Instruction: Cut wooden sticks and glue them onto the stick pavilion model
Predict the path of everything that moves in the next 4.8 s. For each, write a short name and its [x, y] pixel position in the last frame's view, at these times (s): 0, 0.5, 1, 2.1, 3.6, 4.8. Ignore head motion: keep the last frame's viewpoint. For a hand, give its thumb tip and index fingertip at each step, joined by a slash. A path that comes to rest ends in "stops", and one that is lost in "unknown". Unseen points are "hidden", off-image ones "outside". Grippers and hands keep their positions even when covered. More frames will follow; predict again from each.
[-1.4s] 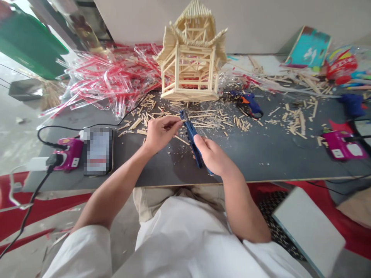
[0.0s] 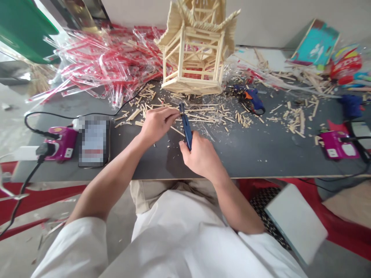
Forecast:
blue-handled cutters: [187, 130] [188, 132] [191, 132] [227, 127] [231, 131] [234, 137]
blue hot glue gun: [252, 97] [252, 97] [252, 97] [252, 97] [252, 97] [256, 89]
left hand: [178, 115]/[181, 115] [179, 119]/[182, 119] [181, 120]/[185, 119] [182, 126]/[182, 126] [178, 125]/[177, 127] [177, 129]/[176, 131]
right hand: [182, 142]/[188, 142] [180, 142]/[189, 143] [187, 139]/[192, 146] [222, 137]/[228, 136] [228, 140]/[241, 124] [252, 102]/[261, 95]

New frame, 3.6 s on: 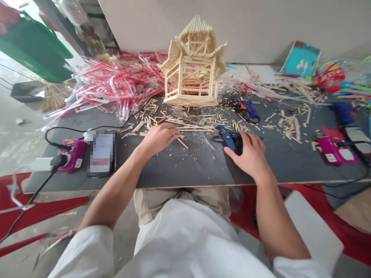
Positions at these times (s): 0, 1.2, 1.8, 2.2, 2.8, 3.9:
blue hot glue gun: [247, 107] [250, 100] [259, 94] [254, 93] [223, 108] [222, 111]
thin wooden stick: [182, 143] [182, 143] [182, 143] [188, 138] [187, 127] [186, 125]
left hand: [179, 135]/[179, 136] [178, 138]/[177, 140] [171, 143]/[176, 148] [170, 141]/[180, 140] [176, 130]/[186, 128] [176, 130]/[185, 129]
right hand: [227, 147]/[238, 132] [247, 111]/[255, 106] [241, 107]/[254, 103] [240, 107]/[246, 104] [221, 120]/[228, 120] [220, 121]/[225, 121]

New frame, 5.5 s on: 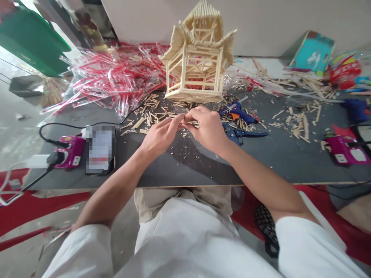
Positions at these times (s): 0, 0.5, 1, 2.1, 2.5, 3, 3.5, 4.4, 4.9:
thin wooden stick: [183, 122] [187, 123] [191, 125] stops
left hand: [179, 129]/[184, 116] [174, 129]/[186, 126] [175, 127]/[186, 127] [194, 132]/[188, 135] [192, 134]/[190, 135] [193, 135]/[190, 136] [193, 136]/[190, 137] [191, 136]/[190, 138] [190, 134]/[190, 136]
right hand: [186, 123]/[184, 126] [200, 124]/[205, 121] [205, 127]/[212, 119] [199, 123]/[205, 119] [199, 123]/[205, 119] [198, 124]/[205, 120] [197, 124]/[204, 120] [198, 124]/[204, 121] [195, 129]/[200, 119]

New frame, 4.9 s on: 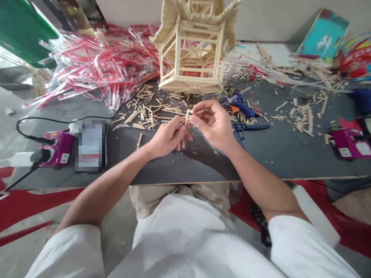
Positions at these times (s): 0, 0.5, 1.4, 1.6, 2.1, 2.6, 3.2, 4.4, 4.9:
thin wooden stick: [187, 119] [186, 119] [187, 131] [187, 132] [189, 133] [189, 132] [188, 127] [179, 121] [179, 121]
short wooden stick piece: [190, 112] [189, 113] hidden hidden hidden hidden hidden [174, 112] [178, 109]
left hand: [186, 128]/[186, 130] [187, 129]/[185, 133] [179, 128]/[188, 130] [175, 130]/[189, 129] [181, 129]/[192, 130] [183, 129]/[192, 130] [184, 127]/[187, 130] [185, 126]/[180, 125] [184, 121]/[180, 118]
right hand: [190, 122]/[197, 111] [185, 128]/[190, 121] [188, 144]/[189, 129] [187, 149]/[187, 129] [186, 148]/[187, 131] [187, 149]/[187, 131] [190, 135]/[190, 125] [193, 117]/[192, 115] [226, 100]/[224, 100]

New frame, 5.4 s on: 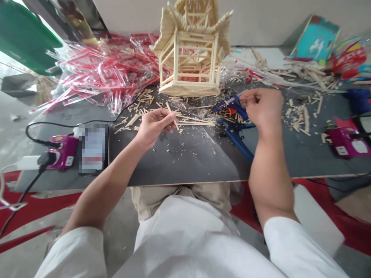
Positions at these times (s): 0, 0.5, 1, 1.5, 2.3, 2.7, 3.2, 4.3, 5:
blue hot glue gun: [234, 104] [233, 104] [239, 94] [252, 80] [217, 99] [217, 100] [216, 100] [214, 100] [239, 104]
short wooden stick piece: [168, 105] [165, 107] [160, 104] [162, 105] [164, 105] [165, 105] [165, 105] [164, 106] [160, 103]
right hand: [244, 95]/[241, 97] [228, 115]/[236, 110] [236, 111]/[240, 102] [228, 101]/[240, 78] [214, 111]/[216, 99] [214, 111]/[214, 101] [213, 112]/[213, 99] [214, 112]/[212, 96] [234, 112]/[244, 102]

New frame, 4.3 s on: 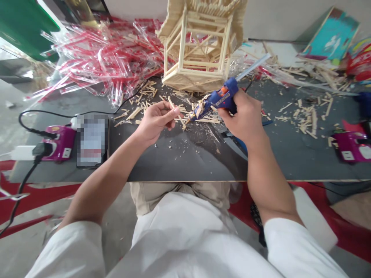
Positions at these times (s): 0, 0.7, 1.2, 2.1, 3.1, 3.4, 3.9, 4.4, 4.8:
blue hot glue gun: [223, 96] [247, 102] stops
right hand: [221, 109]/[220, 92] [240, 110]/[252, 100] [195, 122]/[194, 126] [189, 126]/[188, 127] [185, 127]/[186, 117] [185, 127]/[186, 117] [186, 128]/[185, 118] [186, 130]/[184, 118] [191, 122]/[189, 119]

